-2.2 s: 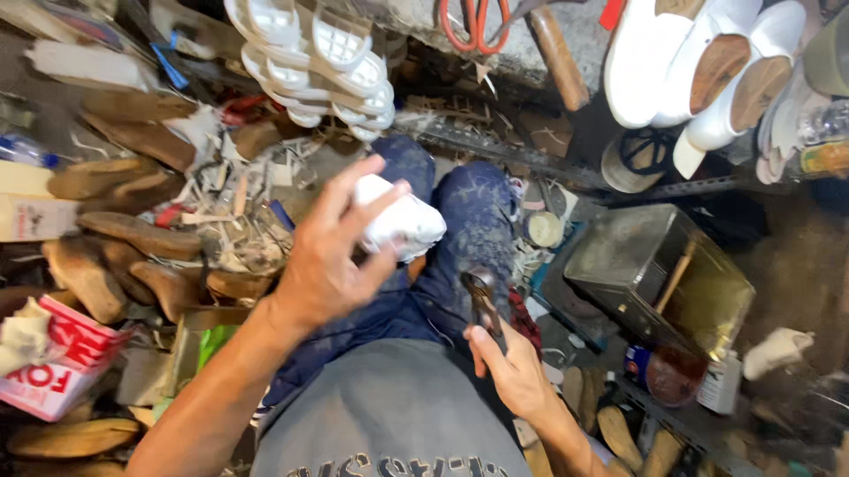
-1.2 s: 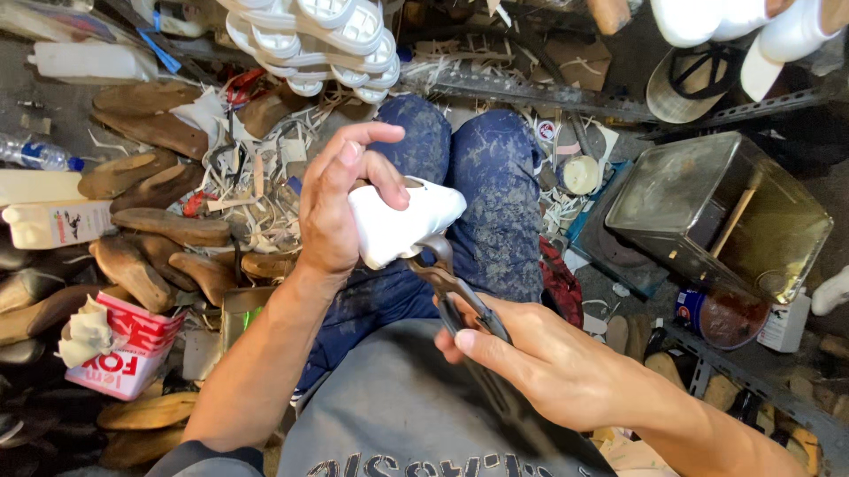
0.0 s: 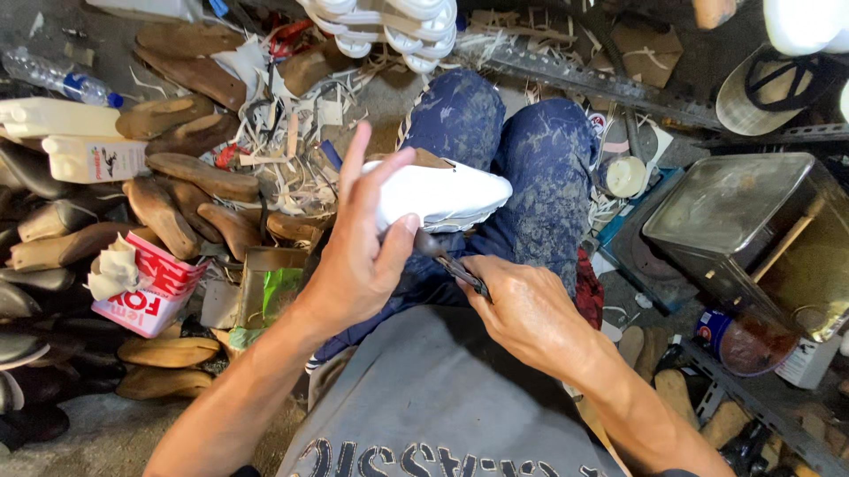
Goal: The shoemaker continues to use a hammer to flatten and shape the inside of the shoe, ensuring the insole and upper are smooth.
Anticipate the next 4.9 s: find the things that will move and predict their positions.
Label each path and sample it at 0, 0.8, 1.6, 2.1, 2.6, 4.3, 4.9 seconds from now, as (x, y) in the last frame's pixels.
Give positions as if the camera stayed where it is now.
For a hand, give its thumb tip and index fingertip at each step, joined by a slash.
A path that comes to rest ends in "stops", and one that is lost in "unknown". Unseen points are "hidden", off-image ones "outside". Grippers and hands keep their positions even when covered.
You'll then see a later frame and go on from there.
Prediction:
white shoe on a wooden last: (435, 193) (455, 183) (453, 187) (486, 185) (524, 177) (514, 160) (450, 186)
metal lasting pincers: (460, 272) (476, 243) (449, 254) (547, 322) stops
wooden-handled hammer: (712, 11) (712, 11) (712, 11) (712, 11) outside (501, 225) outside
left hand: (409, 221)/(410, 162) (410, 199)/(422, 152) (406, 219)/(416, 174) (416, 192)/(420, 156) (467, 160)/(477, 133) (475, 207)/(433, 112) (421, 218)/(381, 87)
right hand: (464, 289)/(475, 291) (467, 270)/(463, 265) (428, 278)/(436, 301) (615, 240)/(616, 214) outside (497, 224)/(494, 206) outside

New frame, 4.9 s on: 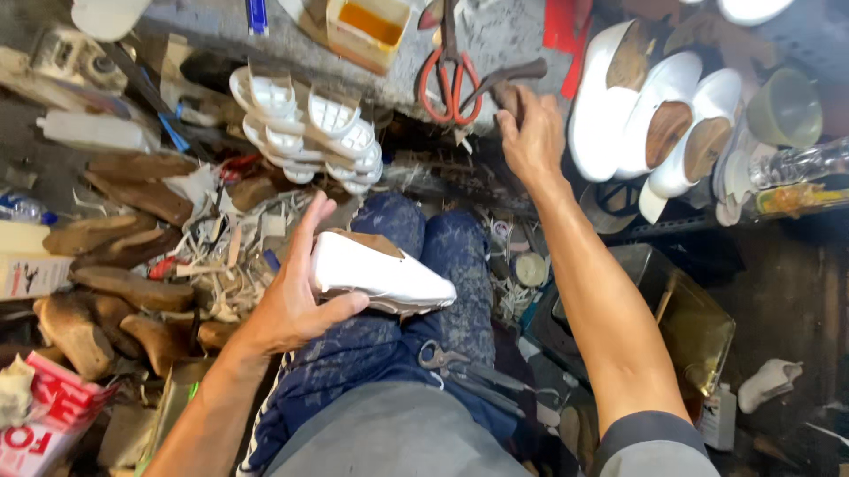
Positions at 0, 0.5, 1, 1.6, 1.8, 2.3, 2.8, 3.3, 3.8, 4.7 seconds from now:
white shoe on a wooden last: (381, 273) (390, 269) (393, 272) (409, 273) (408, 272) (401, 273) (418, 280) (394, 283) (396, 277) (401, 277)
metal lasting pincers: (467, 371) (456, 374) (471, 378) (436, 320) (436, 309) (436, 292) (468, 316) (436, 339) (426, 319) (432, 328)
wooden-handled hammer: (511, 93) (525, 139) stops
left hand: (358, 298)/(326, 205) (371, 275)/(359, 219) (375, 271)/(378, 228) (378, 279)/(398, 243) (377, 280)/(397, 244) (373, 283)/(393, 246) (407, 305)/(428, 271) (390, 303)/(406, 277) (378, 294)/(391, 267) (388, 301)/(401, 275)
right hand: (502, 119)/(513, 92) (472, 399)/(480, 384) (486, 374)/(441, 378) (424, 352)/(413, 339) (425, 341)/(440, 347) (441, 324)/(435, 336) (495, 349)/(495, 323) (458, 367)/(471, 345) (430, 343)/(437, 328) (436, 351)/(441, 334)

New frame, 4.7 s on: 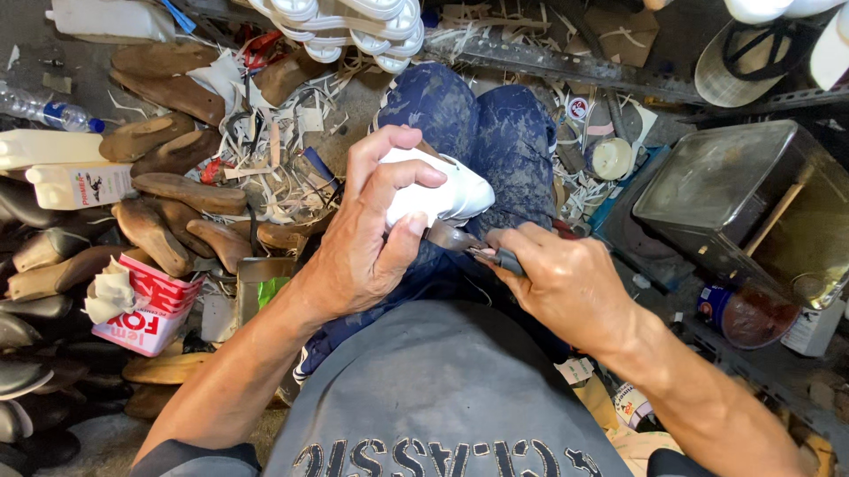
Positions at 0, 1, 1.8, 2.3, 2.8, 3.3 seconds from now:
white shoe on a wooden last: (435, 188) (440, 183) (440, 173) (474, 183) (499, 161) (500, 175)
metal lasting pincers: (480, 249) (507, 295) (507, 295) (507, 295) (507, 295) hidden
wooden-handled hammer: (657, 4) outside (556, 129) (581, 178) (473, 191) (457, 206)
left hand: (419, 221)/(437, 185) (459, 190)/(452, 138) (470, 188)/(429, 71) (427, 171)/(425, 132) (481, 182)/(447, 140) (485, 179)/(442, 139)
right hand: (486, 270)/(492, 251) outside (541, 176)/(542, 162) (574, 176)/(552, 175) (474, 199)/(490, 198) (482, 208)/(490, 197)

